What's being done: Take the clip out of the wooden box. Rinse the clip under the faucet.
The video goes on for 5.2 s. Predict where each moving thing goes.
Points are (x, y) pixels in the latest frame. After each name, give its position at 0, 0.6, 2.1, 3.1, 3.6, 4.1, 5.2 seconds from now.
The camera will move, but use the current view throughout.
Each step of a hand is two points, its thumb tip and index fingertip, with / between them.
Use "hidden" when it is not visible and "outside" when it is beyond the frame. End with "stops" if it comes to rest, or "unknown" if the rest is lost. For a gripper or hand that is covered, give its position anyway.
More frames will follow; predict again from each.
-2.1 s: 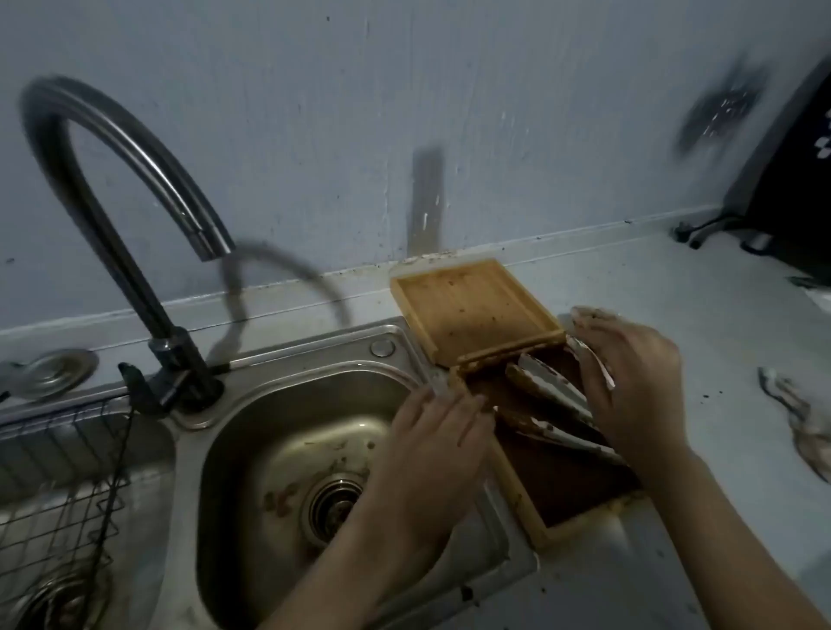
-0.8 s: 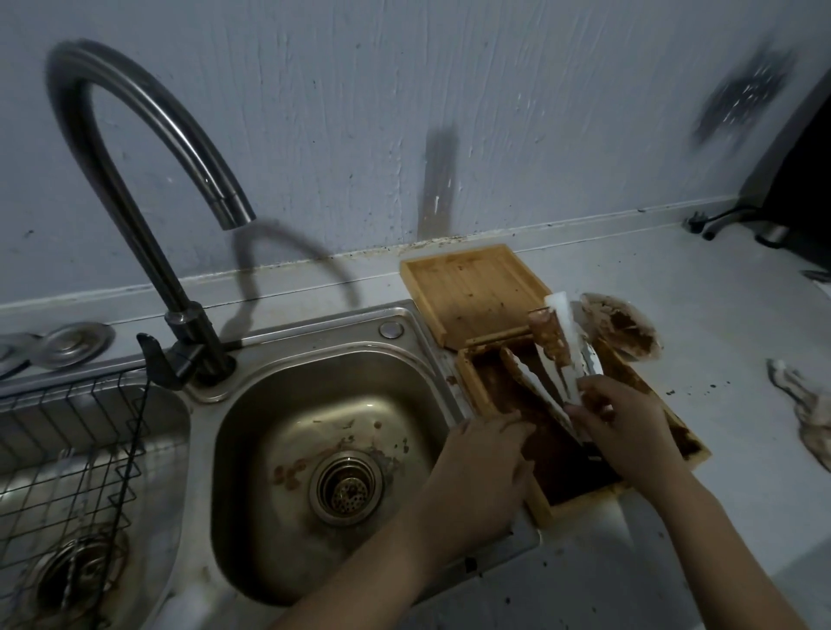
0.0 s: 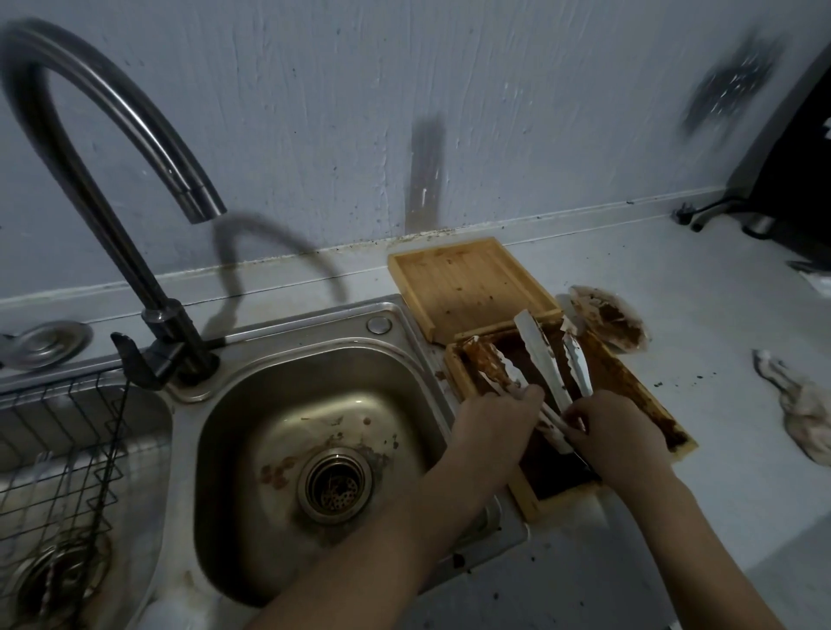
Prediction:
white-tipped tongs: (571, 396) (573, 337) (261, 369) (268, 372) (264, 367) (258, 379) (252, 385)
white-tipped tongs: (543, 400) (545, 407) (516, 414) stops
left hand: (523, 414)/(533, 388) (529, 428)/(530, 369) (123, 339)/(134, 345) (114, 365)/(121, 364) (133, 376)/(104, 347) (288, 408)/(299, 391) (286, 397)/(305, 395)
right hand: (556, 420)/(557, 409) (561, 347)/(571, 354) (283, 379)/(275, 387) (286, 376)/(279, 380) (283, 373)/(275, 386) (287, 370)/(270, 392) (270, 359)/(276, 408)

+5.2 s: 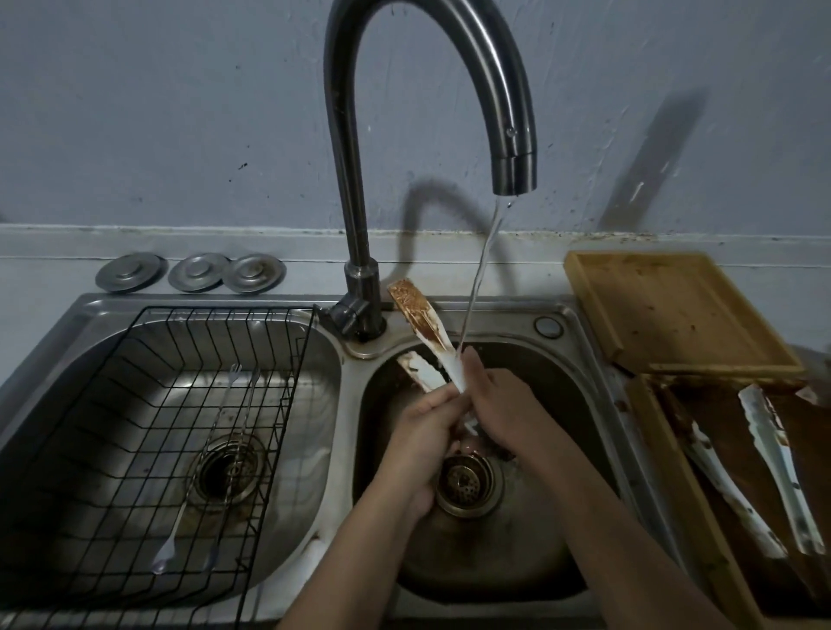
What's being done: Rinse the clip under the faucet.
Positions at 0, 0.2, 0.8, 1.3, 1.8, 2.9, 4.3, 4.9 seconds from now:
white-tipped tongs: (448, 369) (457, 380) (494, 404) (492, 399) (496, 411) (515, 424) (537, 399) (528, 403)
left hand: (474, 390)/(493, 393) (477, 382)/(486, 398) (471, 374)/(494, 430) (449, 374)/(509, 419) (489, 423)/(497, 387) (417, 398)/(432, 416) (445, 387)/(453, 374) (483, 412)/(489, 412)
right hand: (462, 344)/(451, 394) (471, 364)/(469, 414) (495, 396)/(496, 406) (494, 378)/(510, 415) (504, 391)/(520, 438) (530, 408)/(545, 450) (520, 428)/(563, 399) (514, 437)/(545, 421)

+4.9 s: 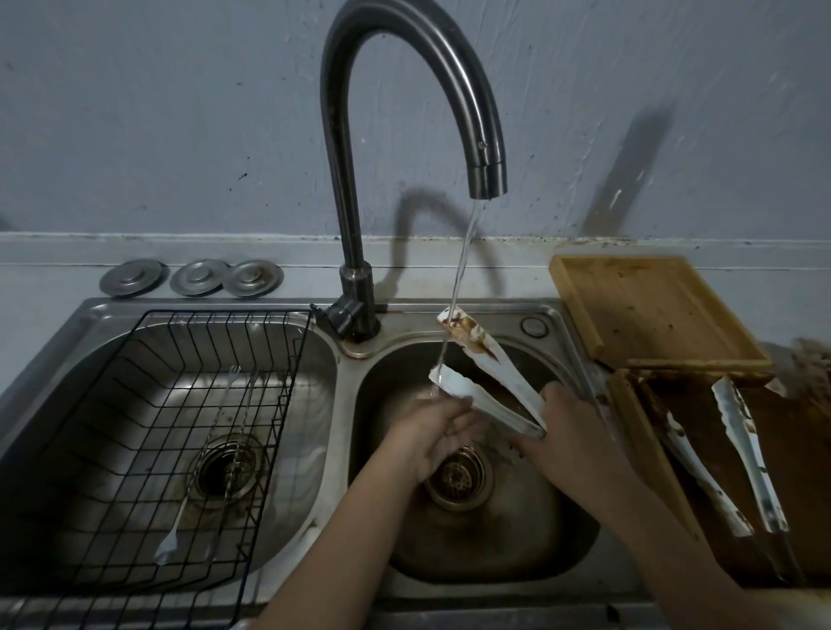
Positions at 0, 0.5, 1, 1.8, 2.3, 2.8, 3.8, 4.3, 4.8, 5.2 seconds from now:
white-tipped tongs: (513, 394) (474, 370) (446, 375) (484, 402) (489, 421) (478, 419) (504, 403) (498, 376) (494, 384) (516, 433)
left hand: (471, 405)/(477, 404) (466, 381)/(480, 371) (444, 366)/(467, 382) (458, 415)/(465, 386) (425, 421)/(430, 381) (435, 412)/(447, 375) (436, 385)/(417, 367) (423, 344)/(419, 338) (424, 351)/(428, 344) (429, 347)/(435, 357)
right hand: (500, 426)/(528, 410) (478, 377)/(480, 377) (449, 364)/(460, 388) (489, 402)/(491, 441) (495, 417)/(508, 464) (486, 414)/(492, 458) (501, 435)/(513, 434) (493, 405)/(515, 406) (515, 388)/(518, 421) (531, 391)/(536, 444)

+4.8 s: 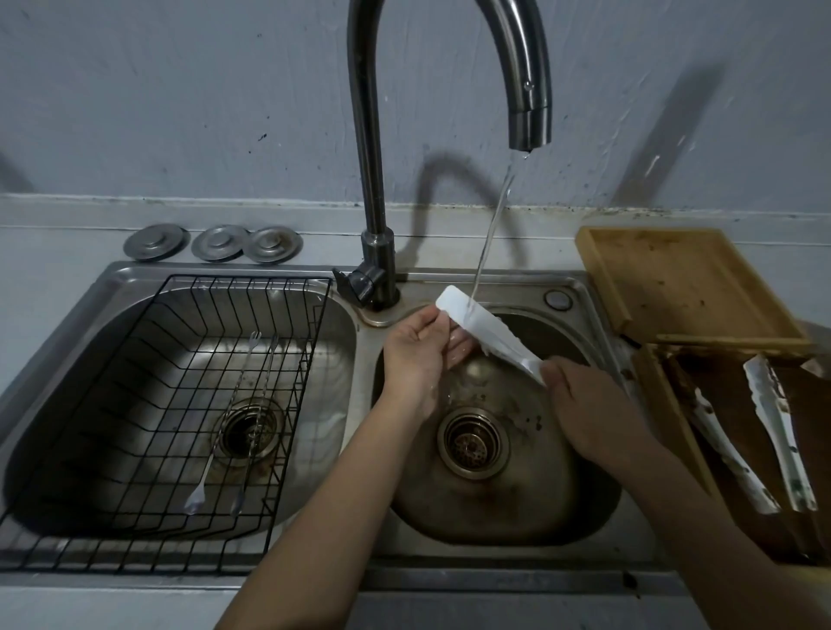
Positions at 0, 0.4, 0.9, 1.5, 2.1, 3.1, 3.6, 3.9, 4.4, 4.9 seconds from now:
white-tipped tongs: (517, 355) (538, 403) (533, 394) (522, 369) (505, 343) (486, 346) (483, 333) (467, 332) (479, 339) (513, 431)
metal faucet lever handle: (353, 286) (353, 286) (353, 286) (353, 286) (353, 286) (353, 286) (353, 286) (353, 286) (354, 277) (360, 268)
left hand: (445, 319)/(449, 313) (452, 315)/(457, 325) (443, 316)/(446, 319) (481, 340)/(485, 289) (414, 317)/(432, 309) (405, 319)/(407, 312) (409, 294)/(408, 276) (439, 292)/(423, 279) (369, 283)/(342, 270) (364, 280)/(352, 266)
right hand: (539, 358)/(540, 392) (555, 363)/(558, 415) (564, 373)/(517, 389) (538, 357)/(551, 408) (534, 326)/(509, 326) (497, 322)/(508, 336) (486, 337)/(504, 334) (465, 326)/(475, 365) (488, 313)/(477, 372) (500, 438)/(509, 397)

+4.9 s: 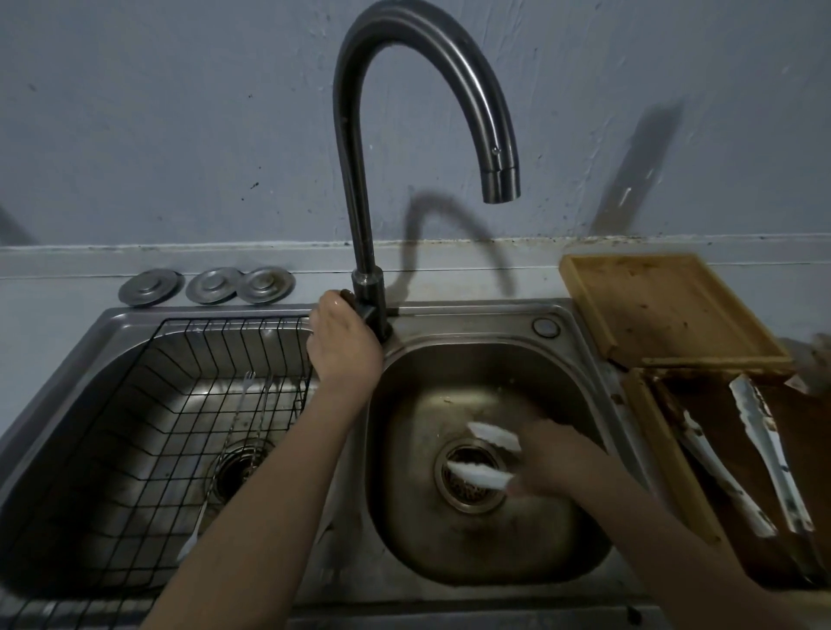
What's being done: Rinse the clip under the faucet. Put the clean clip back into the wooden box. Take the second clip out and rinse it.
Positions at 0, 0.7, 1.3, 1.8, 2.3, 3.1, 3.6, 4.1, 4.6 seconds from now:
white-tipped tongs: (509, 462) (661, 301) (642, 296) (647, 315) stops
white-tipped tongs: (760, 483) (760, 483) (760, 483) (760, 483) (757, 463) (567, 368) (481, 385) stops
left hand: (355, 318)/(343, 305) (568, 358)/(576, 308) (589, 362)/(618, 315) (609, 384)/(655, 348) (648, 480)/(701, 466) (488, 326)/(499, 313) (355, 302)/(346, 294) (338, 291)/(347, 315) (326, 303)/(344, 325)
right hand: (496, 470)/(503, 428) (628, 310)/(687, 291) (618, 299)/(646, 310) (730, 293)/(744, 279) (720, 482)/(739, 473) (562, 387)/(573, 401) (486, 383)/(473, 389) (485, 378)/(466, 380) (487, 380)/(469, 378)

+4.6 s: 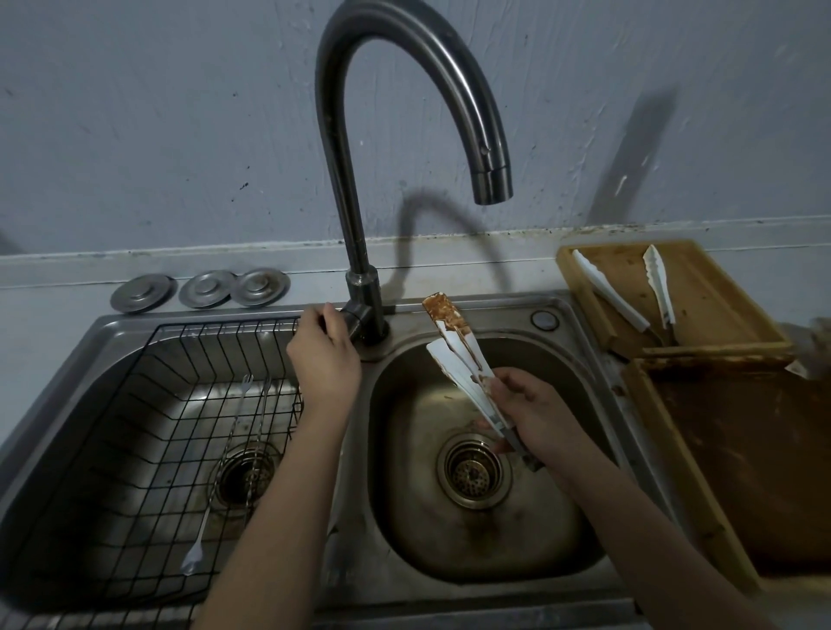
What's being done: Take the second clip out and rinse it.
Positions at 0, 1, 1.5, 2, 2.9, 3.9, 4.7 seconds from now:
white-tipped tongs: (482, 384) (466, 378) (447, 359) (454, 360) (457, 366) (480, 397) (510, 425)
left hand: (321, 305)/(340, 326) (325, 310)/(329, 314) (463, 392)/(450, 354) (467, 397)/(469, 363) (464, 380)/(469, 378) (446, 371)/(472, 403) (427, 377)/(454, 412)
right hand: (487, 377)/(469, 376) (475, 371)/(458, 370) (459, 352)/(439, 357) (450, 371)/(448, 368) (468, 366)/(460, 387) (485, 398)/(489, 420) (520, 426)/(532, 457)

